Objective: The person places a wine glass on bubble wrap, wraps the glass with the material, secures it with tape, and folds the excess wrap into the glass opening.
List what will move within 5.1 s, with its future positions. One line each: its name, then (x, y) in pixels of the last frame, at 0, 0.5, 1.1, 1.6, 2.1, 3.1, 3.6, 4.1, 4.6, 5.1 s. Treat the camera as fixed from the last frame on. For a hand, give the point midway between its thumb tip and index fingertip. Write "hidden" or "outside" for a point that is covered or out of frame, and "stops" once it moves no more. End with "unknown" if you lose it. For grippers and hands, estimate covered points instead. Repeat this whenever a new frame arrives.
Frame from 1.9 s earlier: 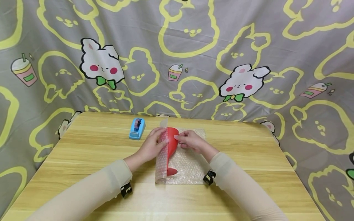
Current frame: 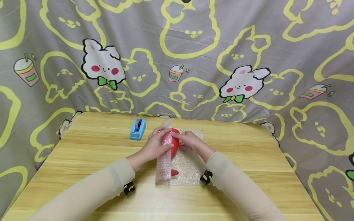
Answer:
left hand: (172, 137) (171, 135) (164, 134) (165, 134) (166, 134) (169, 135) (168, 135) (168, 134) (161, 135) (163, 136)

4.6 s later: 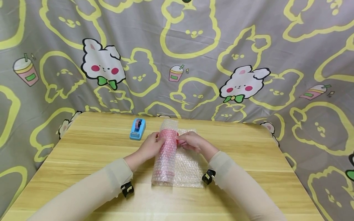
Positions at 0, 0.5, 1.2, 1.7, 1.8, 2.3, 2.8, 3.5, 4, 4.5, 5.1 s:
right hand: (175, 141) (178, 139) (181, 137) (180, 138) stops

